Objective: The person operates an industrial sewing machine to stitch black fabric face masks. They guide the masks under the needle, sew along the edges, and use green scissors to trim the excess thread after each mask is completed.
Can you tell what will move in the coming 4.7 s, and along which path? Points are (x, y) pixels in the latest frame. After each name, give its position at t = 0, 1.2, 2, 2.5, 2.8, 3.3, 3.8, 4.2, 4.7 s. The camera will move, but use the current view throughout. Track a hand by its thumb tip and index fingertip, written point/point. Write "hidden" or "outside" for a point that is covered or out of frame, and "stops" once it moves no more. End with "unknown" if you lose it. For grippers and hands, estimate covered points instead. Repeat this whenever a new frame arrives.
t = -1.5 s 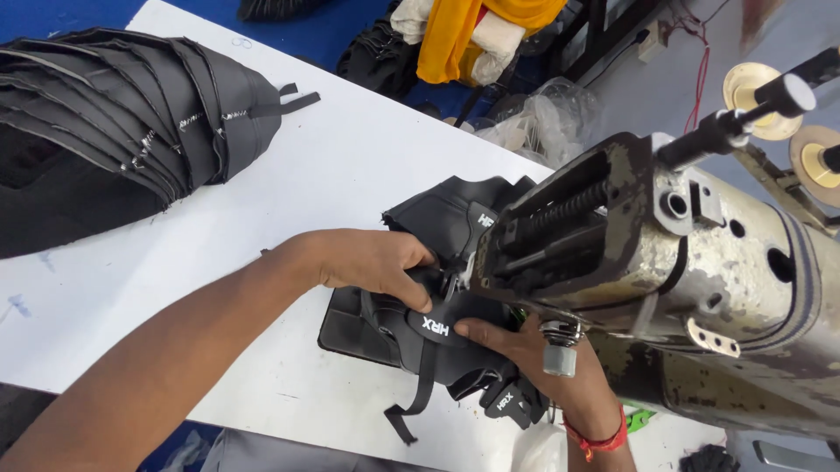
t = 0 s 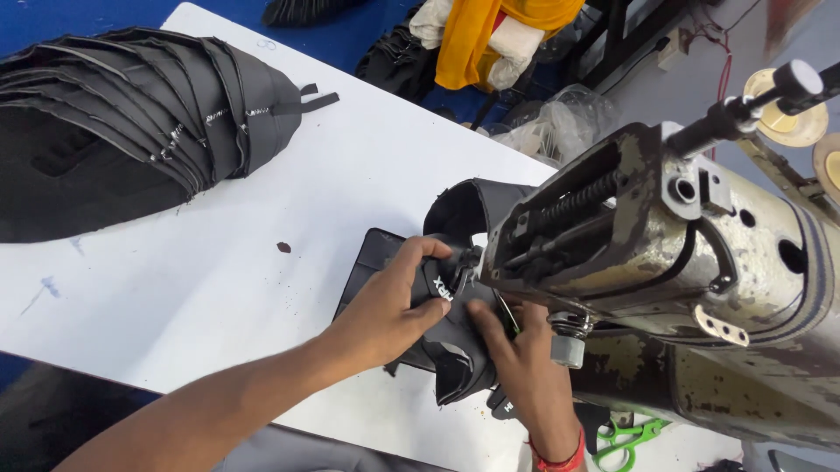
black fabric piece with HRX logo: (470, 212) (470, 212) (403, 219) (410, 201) (410, 203) (350, 270) (346, 367) (372, 252) (382, 240)
black fabric piece with HRX logo: (444, 321) (460, 318) (449, 328) (445, 338) stops
small green-handled thread snips: hidden hidden hidden hidden hidden hidden hidden (452, 324) (491, 330)
left hand: (448, 305)/(444, 253) (443, 292)/(422, 247) (434, 304)/(408, 260) (421, 229)/(417, 216) (456, 241)/(451, 246) (403, 308)/(399, 289) (383, 274)/(361, 267) (366, 275)/(351, 256) (366, 300)/(354, 284)
right hand: (475, 313)/(493, 300) (494, 277)/(492, 259) (494, 266)/(490, 248) (503, 274)/(507, 256) (507, 287)/(505, 267) (612, 359)/(588, 348) (553, 384)/(567, 375) (433, 333)/(477, 329) (405, 286)/(442, 286)

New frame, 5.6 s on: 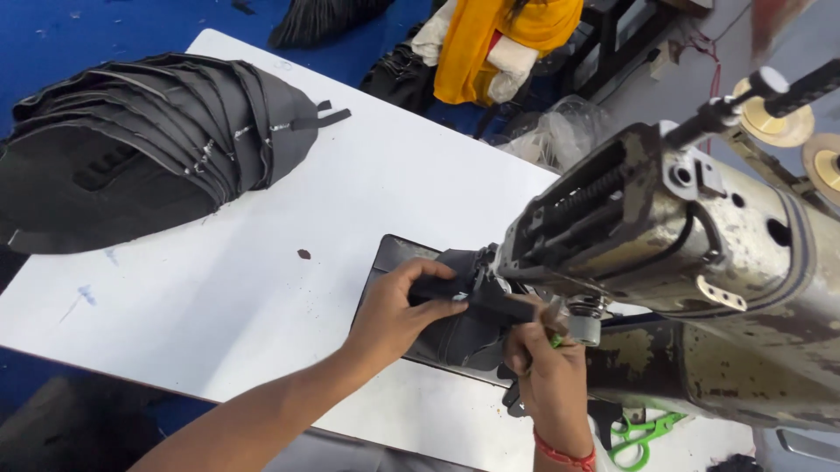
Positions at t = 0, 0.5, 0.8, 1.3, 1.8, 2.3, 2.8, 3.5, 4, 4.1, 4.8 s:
small green-handled thread snips: (555, 328) (520, 319) (531, 322) (524, 317) (523, 314) (523, 308) (533, 322) (527, 319) (539, 325) (538, 324) (526, 312)
right hand: (523, 319)/(515, 300) (479, 319)/(495, 323) (493, 317)/(493, 314) (474, 321)/(491, 322) (475, 316)/(490, 318) (483, 311)/(489, 314) (497, 315)/(497, 299) (488, 316)/(488, 302) (502, 317)/(504, 303) (496, 318)/(500, 304) (482, 307)/(490, 306)

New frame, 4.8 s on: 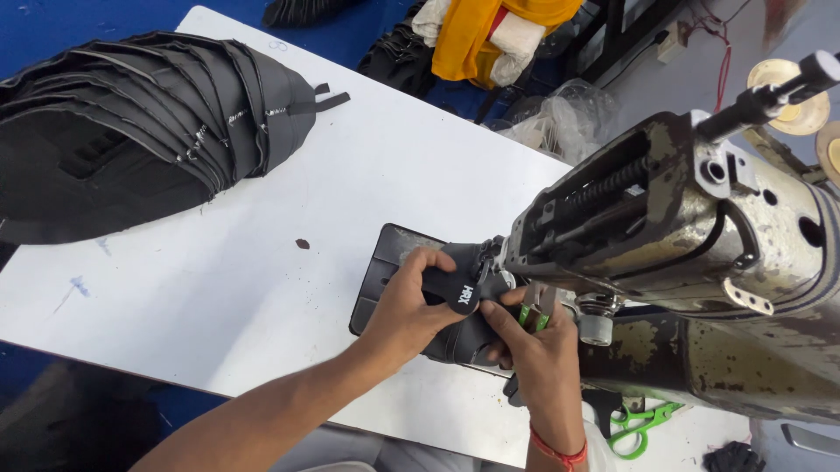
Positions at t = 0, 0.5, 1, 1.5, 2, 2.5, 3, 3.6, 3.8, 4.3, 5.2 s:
black fabric piece with HRX logo: (462, 304) (456, 295) (455, 292) (461, 285) (462, 283) (466, 274) (464, 256) (471, 251) (478, 249) (453, 266) (450, 298)
small green-handled thread snips: (534, 311) (527, 311) (528, 309) (535, 309) (487, 372) (473, 372) (500, 339) (500, 340) (500, 337) (529, 360) hidden
left hand: (469, 305)/(447, 271) (462, 286)/(462, 286) (462, 286)/(461, 282) (467, 274)/(468, 266) (468, 299)/(460, 249) (473, 293)/(461, 238) (472, 281)/(465, 223) (468, 272)/(448, 216) (473, 269)/(460, 211) (443, 277)/(428, 307) (461, 282)/(464, 244)
right hand: (490, 305)/(497, 303) (484, 301)/(500, 278) (488, 294)/(499, 277) (498, 285)/(505, 291) (459, 354)/(481, 319) (455, 348)/(479, 312) (483, 314)/(499, 281) (483, 313)/(500, 280) (485, 311)/(504, 278) (496, 325)/(512, 293) (495, 335)/(492, 302)

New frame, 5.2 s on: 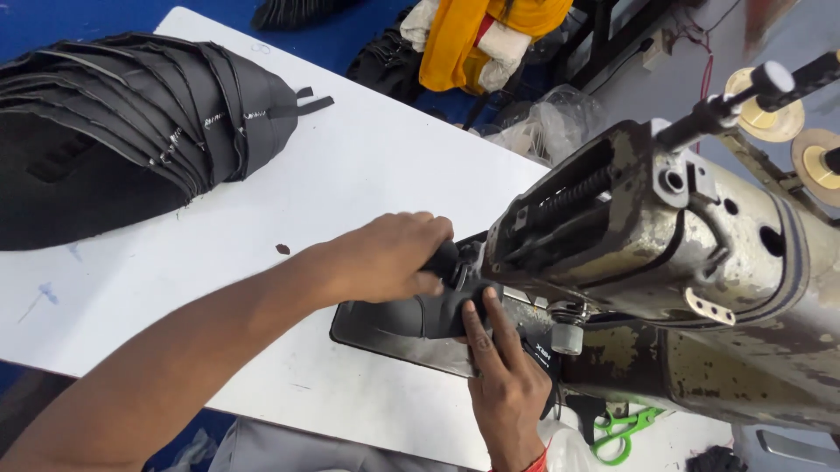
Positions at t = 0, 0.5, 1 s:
black fabric piece with HRX logo: (427, 299) (419, 298) (437, 281)
left hand: (438, 283)/(442, 245) (429, 299)/(451, 252) (440, 278)/(447, 239)
right hand: (473, 337)/(469, 304) (480, 329)/(474, 299) (492, 302)/(483, 277)

